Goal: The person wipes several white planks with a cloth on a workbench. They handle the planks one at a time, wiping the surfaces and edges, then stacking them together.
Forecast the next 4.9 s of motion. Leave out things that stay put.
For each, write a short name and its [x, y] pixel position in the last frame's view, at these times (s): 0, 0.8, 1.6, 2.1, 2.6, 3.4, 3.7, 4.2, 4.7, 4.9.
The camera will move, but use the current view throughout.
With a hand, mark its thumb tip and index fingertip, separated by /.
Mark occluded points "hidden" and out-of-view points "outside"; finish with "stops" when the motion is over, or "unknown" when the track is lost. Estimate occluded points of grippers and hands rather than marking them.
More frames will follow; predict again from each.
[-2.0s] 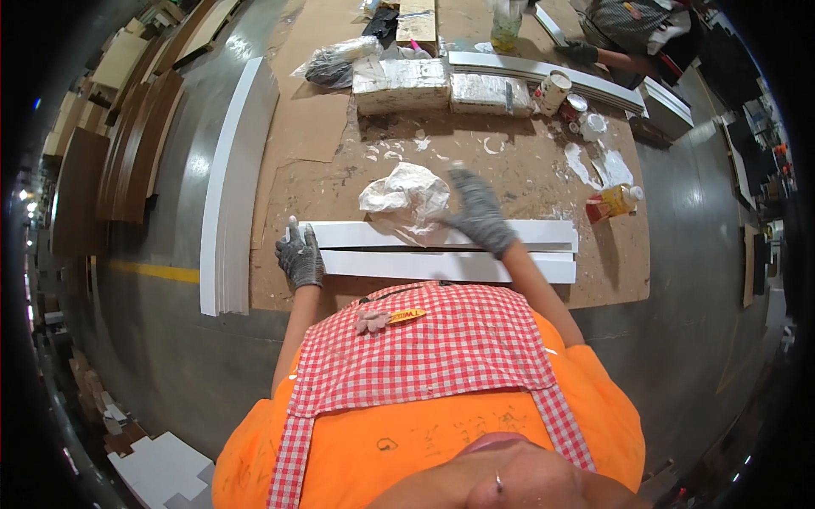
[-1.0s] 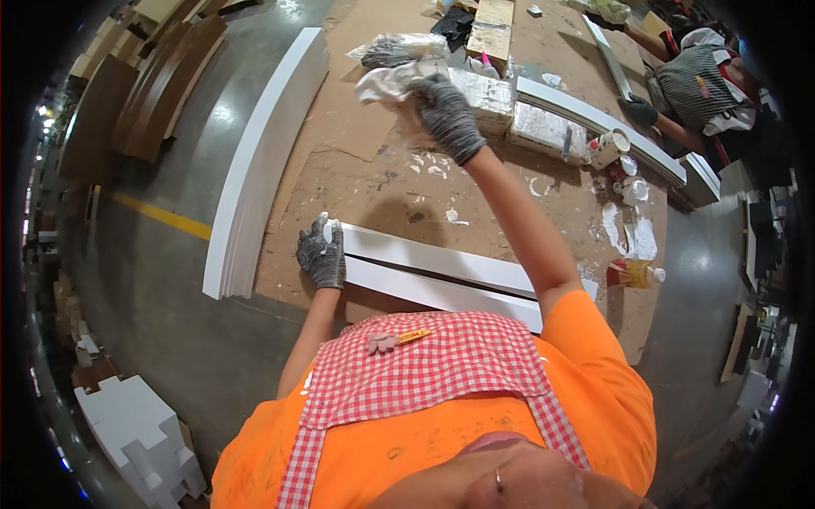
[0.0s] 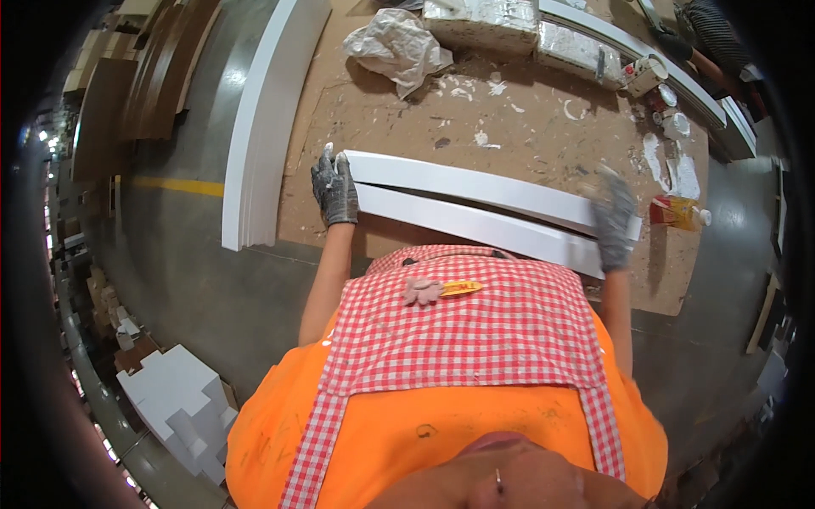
bundle of white planks: [492, 187] [492, 187] [497, 181] [478, 198] [481, 216] [482, 209] [475, 226] [472, 257] [481, 222] [477, 223]
left hand: [342, 156]/[330, 148] [334, 188]/[334, 186] [381, 173]/[389, 141] [359, 206]/[368, 168] [365, 216]/[372, 174] [365, 210]/[372, 172] [353, 227]/[364, 187] [358, 252]/[367, 225] [356, 210]/[368, 185] [359, 215]/[373, 186]
right hand: [591, 192]/[602, 173] [612, 253]/[628, 255] [574, 221]/[582, 191] [576, 249]/[584, 211] [561, 265]/[569, 221] [566, 259]/[574, 218] [566, 272]/[572, 231] [564, 306]/[561, 264] [571, 271]/[571, 236] [571, 267]/[568, 231]

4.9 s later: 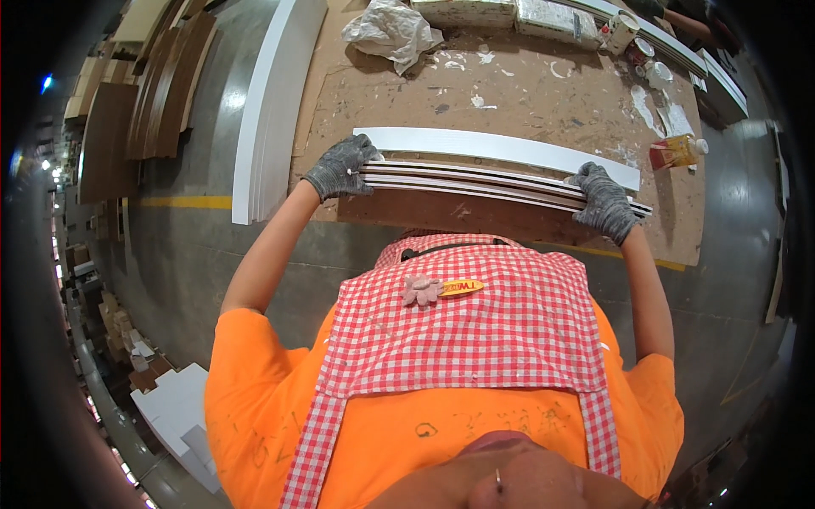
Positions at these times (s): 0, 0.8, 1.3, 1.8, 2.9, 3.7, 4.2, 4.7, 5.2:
long white plank: [502, 146] [502, 146] [502, 146] [500, 147] [505, 180] [494, 181] [497, 188] stops
thin metal scraper blade: [577, 25] [577, 25] [577, 25] [577, 25] [577, 25] [577, 25] [577, 25] [577, 25] [548, 59]
left hand: [368, 187]/[379, 157] [336, 179]/[327, 155] [329, 173]/[344, 160] [362, 125]/[351, 138] [335, 161]/[313, 147] [407, 192]/[404, 156] [433, 165]/[432, 156] [419, 150]/[421, 141] [409, 144]/[399, 153]
right hand: [582, 213]/[573, 178] [634, 224]/[643, 201] [640, 210]/[635, 208] [625, 172]/[628, 174] [633, 223]/[656, 208] [598, 222]/[601, 190] [550, 183]/[568, 162] [626, 185]/[646, 180] [593, 23]/[600, 25]

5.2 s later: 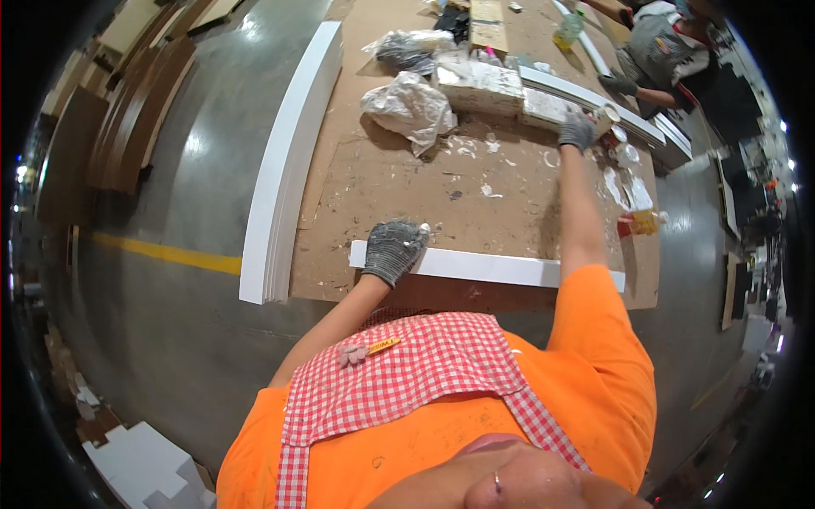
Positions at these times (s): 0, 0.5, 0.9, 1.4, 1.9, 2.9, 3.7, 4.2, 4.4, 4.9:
thin metal scraper blade: [539, 149] [510, 201] [478, 254] [516, 265] [594, 272] [616, 274] [591, 264] [616, 211] [580, 145] [541, 100]
left hand: [423, 230]/[409, 237] [418, 231]/[406, 241] [414, 234]/[401, 239] [407, 232]/[394, 234] [397, 234]/[393, 231] [395, 228]/[384, 233] [399, 230]/[389, 233] [351, 227]/[354, 216] [314, 284]/[318, 270] [254, 373]/[253, 357]
right hand: [569, 108]/[573, 108] [554, 111]/[568, 107] [485, 271]/[489, 262] [515, 279]/[515, 259] [590, 282]/[592, 281] [614, 285]/[614, 284] [589, 277]/[593, 272] [617, 224]/[618, 218] [576, 150]/[575, 144] [547, 99]/[552, 100]

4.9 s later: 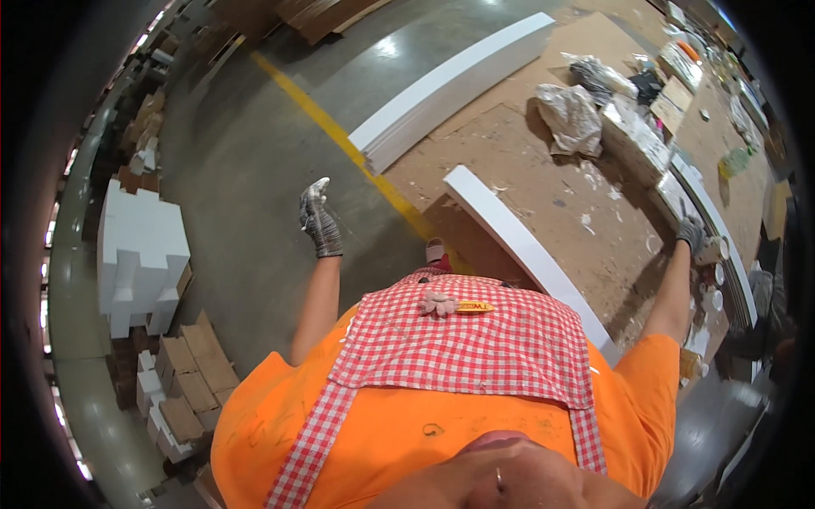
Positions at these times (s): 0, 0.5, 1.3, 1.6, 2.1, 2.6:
left hand: [313, 190]/[323, 182] [357, 153]/[326, 135] [384, 154]/[362, 106] [382, 157]/[367, 112] [376, 163]/[356, 119] [390, 132]/[381, 102]
right hand: [688, 213]/[691, 218] [679, 208]/[688, 202] [579, 181]/[584, 166] [541, 157]/[546, 143] [428, 137]/[439, 125] [436, 150]/[441, 140]

